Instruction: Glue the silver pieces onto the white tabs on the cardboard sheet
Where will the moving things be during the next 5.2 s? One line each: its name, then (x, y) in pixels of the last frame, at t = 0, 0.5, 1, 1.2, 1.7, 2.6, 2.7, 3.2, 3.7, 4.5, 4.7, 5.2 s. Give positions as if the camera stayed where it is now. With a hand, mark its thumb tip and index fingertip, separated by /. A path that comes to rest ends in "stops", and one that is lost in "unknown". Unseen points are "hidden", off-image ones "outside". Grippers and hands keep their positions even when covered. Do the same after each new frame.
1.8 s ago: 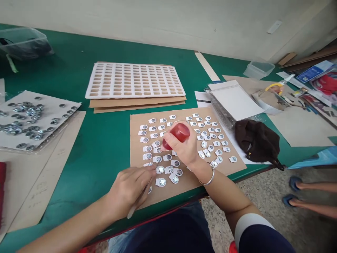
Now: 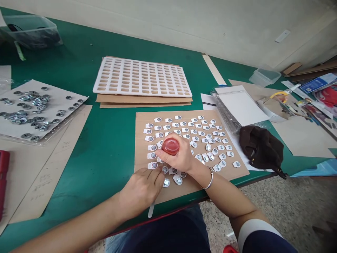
red squeeze glue bottle: (170, 147) (171, 147) (172, 145) (173, 145) (173, 145) (173, 146) (174, 146) (174, 148) (184, 141) (183, 149) (182, 148) (181, 151)
metal tweezers: (156, 192) (156, 192) (155, 191) (155, 191) (154, 190) (154, 190) (153, 189) (149, 185) (145, 176) stops
left hand: (148, 182)/(153, 180) (147, 181)/(154, 180) (147, 181)/(153, 180) (148, 180)/(153, 178) (146, 179)/(153, 177) (146, 179)/(151, 180) (146, 179)/(151, 180) (146, 175)/(152, 177) (145, 172)/(149, 171) stops
right hand: (146, 156)/(155, 148) (145, 155)/(155, 147) (148, 152)/(156, 144) (149, 151)/(157, 143) (150, 150)/(158, 142) (149, 152)/(158, 144) (150, 152)/(158, 143) (150, 154)/(158, 147) (157, 148)/(165, 140) (159, 153)/(165, 147) (158, 154)/(165, 147) (157, 157)/(164, 149)

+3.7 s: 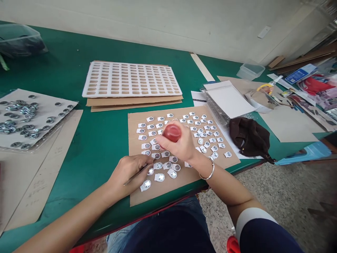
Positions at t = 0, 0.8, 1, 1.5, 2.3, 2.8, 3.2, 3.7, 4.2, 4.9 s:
red squeeze glue bottle: (171, 134) (171, 142) (171, 142) (170, 145) (170, 147) (170, 147) (170, 147) (170, 147) (168, 147) (178, 143)
metal tweezers: (139, 172) (139, 172) (139, 173) (140, 173) (140, 172) (140, 171) (139, 171) (139, 171) (139, 170) (142, 185)
right hand: (145, 143)/(154, 135) (149, 149)/(156, 142) (148, 149)/(155, 142) (148, 152)/(154, 144) (147, 154)/(153, 147) (148, 154)/(153, 147) (148, 155)/(153, 147) (147, 155)/(153, 147) (143, 155)/(151, 148) (158, 146)/(163, 139)

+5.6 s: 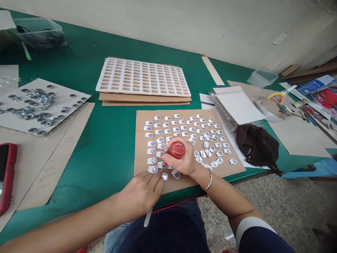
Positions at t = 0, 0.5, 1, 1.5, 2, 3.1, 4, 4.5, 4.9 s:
red squeeze glue bottle: (175, 150) (173, 152) (173, 152) (174, 151) (175, 151) (176, 153) (188, 164) stops
metal tweezers: (153, 201) (155, 201) (154, 201) (154, 201) (154, 200) (151, 194) (149, 188) stops
left hand: (148, 188)/(155, 184) (150, 188)/(153, 187) (148, 188)/(153, 186) (149, 187)/(154, 185) (148, 186)/(155, 183) (145, 181)/(150, 185) (148, 178)/(150, 182) stops
right hand: (152, 159)/(158, 150) (148, 162)/(156, 154) (148, 161)/(155, 153) (149, 159)/(156, 151) (150, 158)/(157, 149) (150, 161)/(159, 152) (166, 167)/(173, 158) stops

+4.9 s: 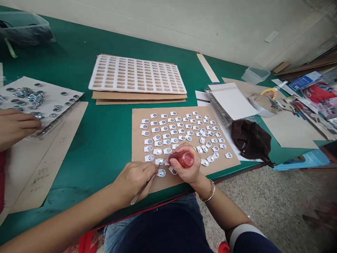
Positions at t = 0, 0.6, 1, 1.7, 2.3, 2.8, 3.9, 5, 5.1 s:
red squeeze glue bottle: (182, 159) (183, 160) (184, 160) (182, 160) (182, 160) (181, 161) (179, 161) (189, 151) (187, 152)
metal tweezers: (145, 184) (145, 184) (145, 183) (144, 180) (142, 178) (142, 177) (143, 176) (147, 204) (148, 209)
left hand: (145, 175)/(149, 177) (145, 175)/(148, 177) (145, 175)/(148, 176) (144, 174)/(147, 175) (143, 173)/(147, 174) (142, 173)/(146, 174) (143, 173)/(145, 176) (145, 188)/(150, 191) (145, 191)/(151, 194)
right hand: (161, 163)/(167, 154) (161, 163)/(167, 156) (163, 163)/(169, 155) (161, 164)/(167, 156) (162, 164)/(167, 157) (161, 165)/(166, 157) (158, 168)/(164, 158) (172, 152)/(178, 140) (171, 155)/(174, 144)

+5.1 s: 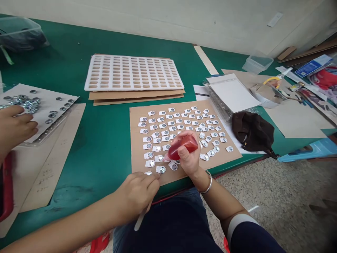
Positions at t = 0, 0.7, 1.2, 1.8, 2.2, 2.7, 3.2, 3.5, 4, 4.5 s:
red squeeze glue bottle: (183, 147) (171, 155) (171, 155) (171, 155) (171, 155) (173, 155) (174, 155) (174, 157) (193, 166) (188, 165)
metal tweezers: (147, 204) (153, 209) (152, 209) (151, 208) (150, 207) (149, 205) (146, 200) (145, 196) (143, 187) (143, 187)
left hand: (144, 187)/(150, 190) (149, 194)/(152, 190) (146, 193)/(152, 191) (144, 192)/(151, 192) (145, 191)/(150, 192) (143, 189)/(147, 193) (143, 186)/(146, 190) (144, 183)/(145, 189) stops
right hand: (167, 151)/(171, 140) (146, 165)/(154, 154) (145, 167)/(154, 154) (146, 166)/(154, 153) (147, 163)/(155, 153) (149, 162)/(157, 152) (149, 164)/(158, 152) (149, 166)/(157, 156) (175, 169)/(181, 158) (167, 168)/(175, 158)

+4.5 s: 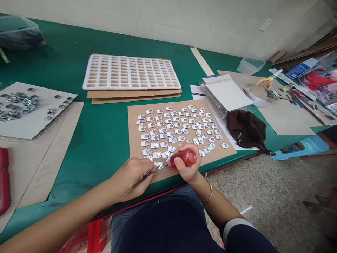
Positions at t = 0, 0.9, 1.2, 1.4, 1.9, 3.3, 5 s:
red squeeze glue bottle: (184, 158) (182, 159) (182, 159) (182, 159) (182, 160) (178, 161) (188, 150)
metal tweezers: (141, 181) (141, 180) (140, 180) (140, 180) (141, 179) (141, 179) (135, 184)
right hand: (164, 162)/(171, 153) (163, 162)/(169, 153) (163, 164)/(170, 154) (162, 164)/(169, 154) (163, 164)/(169, 154) (159, 172)/(165, 157) (174, 153)/(176, 147)

